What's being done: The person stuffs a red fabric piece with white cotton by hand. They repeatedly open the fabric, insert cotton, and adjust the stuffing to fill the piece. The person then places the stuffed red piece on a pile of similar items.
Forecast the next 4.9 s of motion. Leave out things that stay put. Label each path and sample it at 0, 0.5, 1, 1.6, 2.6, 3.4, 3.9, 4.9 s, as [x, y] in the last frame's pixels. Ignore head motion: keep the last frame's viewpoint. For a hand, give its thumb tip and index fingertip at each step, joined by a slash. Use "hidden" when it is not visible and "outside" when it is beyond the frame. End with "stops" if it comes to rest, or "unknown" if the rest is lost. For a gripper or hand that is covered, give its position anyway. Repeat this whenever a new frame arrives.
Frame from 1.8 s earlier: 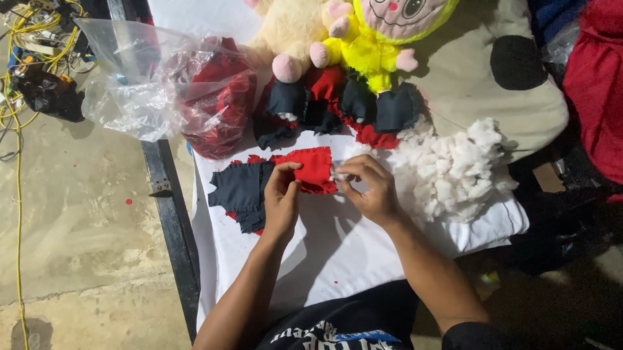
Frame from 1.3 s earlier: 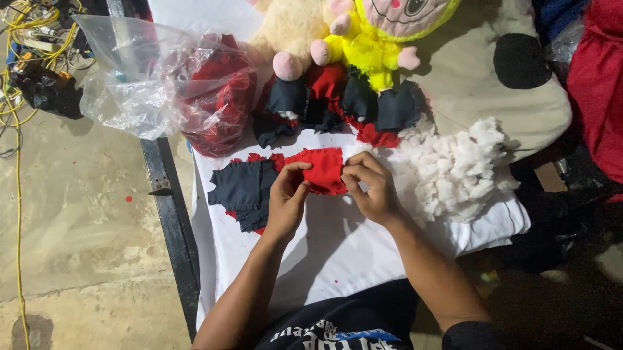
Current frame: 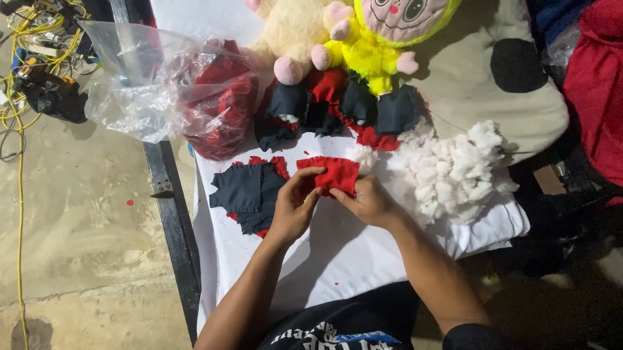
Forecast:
red fabric piece: [329, 176] [310, 165] [310, 166] [310, 165] [310, 166] [316, 167] stops
small white cotton clump: [363, 157] [357, 162] [352, 164] [366, 159] [356, 155] hidden hidden [357, 155]
left hand: [324, 189]/[325, 169] [304, 178]/[301, 159] [304, 178]/[301, 159] [304, 178]/[301, 159] [305, 177]/[303, 159] [312, 178]/[309, 160] [316, 181]/[311, 160] [314, 180]/[308, 155]
right hand: [330, 191]/[354, 202] [344, 169]/[356, 156] [357, 170]/[355, 168] [376, 160]/[365, 146] [373, 166]/[367, 152] [345, 170]/[345, 164] [339, 177]/[344, 174] [333, 182]/[338, 175]

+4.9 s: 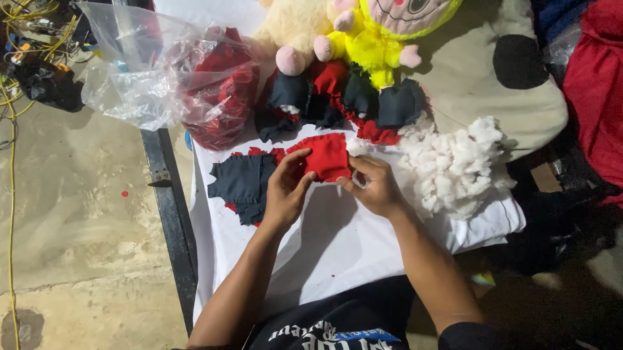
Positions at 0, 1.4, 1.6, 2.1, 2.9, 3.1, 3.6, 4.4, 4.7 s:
red fabric piece: [321, 157] [325, 165] [326, 164] [326, 163] [328, 168] [326, 170] [323, 171] [307, 166] [308, 165]
left hand: [317, 174]/[311, 150] [324, 181]/[323, 149] [323, 181]/[320, 150] [322, 176]/[317, 150] [323, 180]/[321, 160] [327, 182]/[326, 159] [320, 176]/[317, 155] [298, 166]/[295, 146] [298, 166]/[295, 146]
right hand: [336, 177]/[340, 169] [340, 178]/[333, 174] [334, 179]/[340, 181] [338, 176]/[342, 174] [340, 183]/[350, 200] [338, 181]/[350, 201] [334, 184]/[345, 203] [357, 166]/[359, 159] [373, 163]/[365, 143]

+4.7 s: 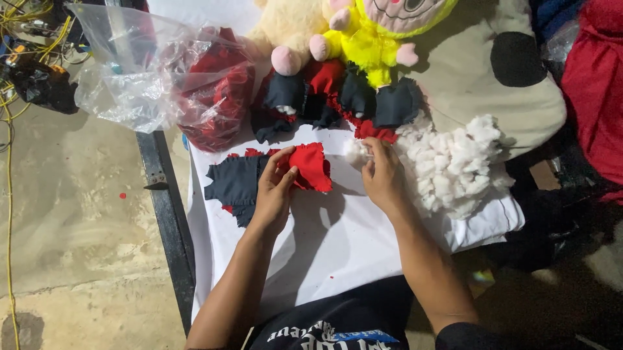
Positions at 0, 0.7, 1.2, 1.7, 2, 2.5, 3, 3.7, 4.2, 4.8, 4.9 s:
red fabric piece: [306, 166] [308, 168] [308, 167] [312, 169] [313, 170] [314, 170] [321, 173] [316, 171] [316, 171] [323, 172] [323, 173]
small white cotton clump: [356, 150] [358, 162] [360, 152] stops
white cotton tuft: hidden hidden [377, 162] [340, 171] [338, 177] [342, 175] [346, 174] [341, 169] [339, 175] hidden hidden
left hand: [295, 167]/[292, 147] [295, 170]/[293, 149] [298, 169]/[294, 148] [309, 173]/[301, 148] [310, 173]/[302, 149] [311, 174]/[305, 150] [316, 177]/[313, 152] [312, 175]/[306, 152] [314, 176]/[307, 153] [319, 179]/[311, 155] [319, 179]/[312, 156]
right hand: [371, 164]/[363, 144] [370, 169]/[366, 163] [376, 157]/[376, 153] [341, 174]/[344, 165] [343, 170]/[338, 170] [344, 173]/[345, 161] [341, 181]/[342, 178] [346, 170]/[342, 152] [333, 181]/[332, 176] [346, 173]/[345, 169] [344, 172]/[345, 171]

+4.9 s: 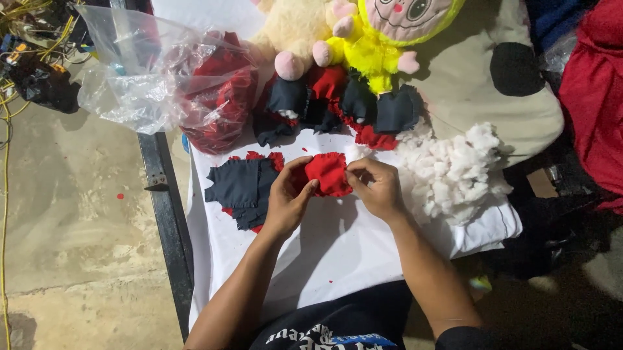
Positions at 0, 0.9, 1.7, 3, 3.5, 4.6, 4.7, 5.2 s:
left hand: [320, 180]/[313, 157] [313, 172]/[309, 155] [319, 167]/[324, 169] [321, 168]/[325, 161] [322, 188]/[326, 162] [324, 178]/[323, 156] [324, 177]/[321, 154] [321, 176]/[317, 151]
right hand: [345, 173]/[346, 173] [331, 184]/[343, 189] [336, 192]/[348, 201] [340, 187]/[357, 197] [348, 182]/[343, 173] [368, 167]/[369, 166] [364, 164]/[369, 166] [381, 168]/[367, 145]

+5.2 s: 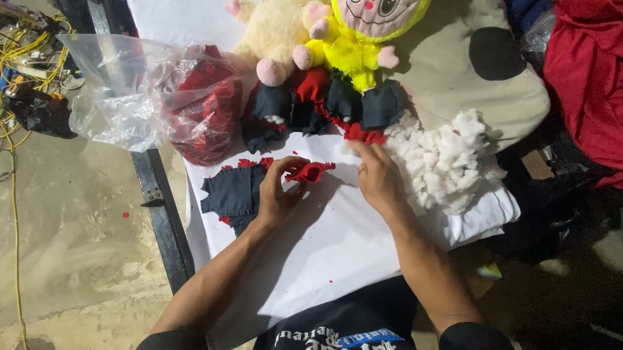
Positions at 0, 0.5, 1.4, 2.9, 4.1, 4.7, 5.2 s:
white cotton tuft: hidden [347, 169] [322, 179] [327, 184] hidden hidden hidden
left hand: [308, 181]/[300, 157] [308, 180]/[303, 159] [309, 180]/[306, 161] [312, 183]/[309, 164] [311, 180]/[307, 162] [314, 182]/[311, 162] [315, 186]/[314, 166]
right hand: [367, 167]/[351, 146] [349, 167]/[355, 172] [320, 186]/[323, 179] [322, 183]/[323, 178] [314, 190]/[324, 183] [312, 187]/[321, 187] [318, 187]/[321, 190]

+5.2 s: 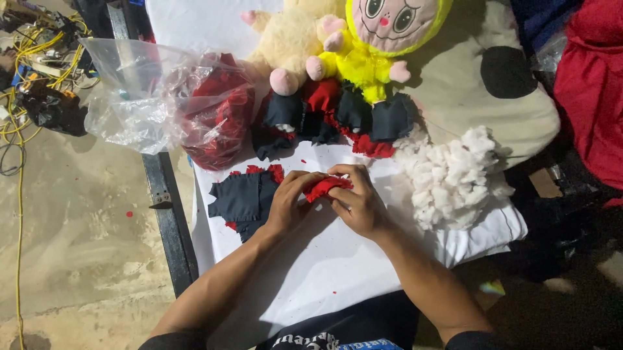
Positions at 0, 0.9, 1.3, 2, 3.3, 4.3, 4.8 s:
red fabric piece: [325, 187] [326, 185] [331, 181] [329, 183] [322, 174] stops
small white cotton clump: [360, 161] [360, 161] [360, 161] [360, 161] [357, 174] [358, 171] [347, 178]
left hand: [323, 193]/[323, 173] [320, 192]/[312, 167] [329, 204]/[327, 168] [326, 198]/[322, 161] [322, 189]/[311, 157] [322, 189]/[314, 157] [323, 193]/[316, 161]
right hand: [326, 193]/[329, 197] [323, 198]/[336, 195] [330, 192]/[346, 195] [329, 195]/[345, 206] [353, 185]/[352, 164] [358, 172]/[364, 162] [347, 175]/[346, 170]

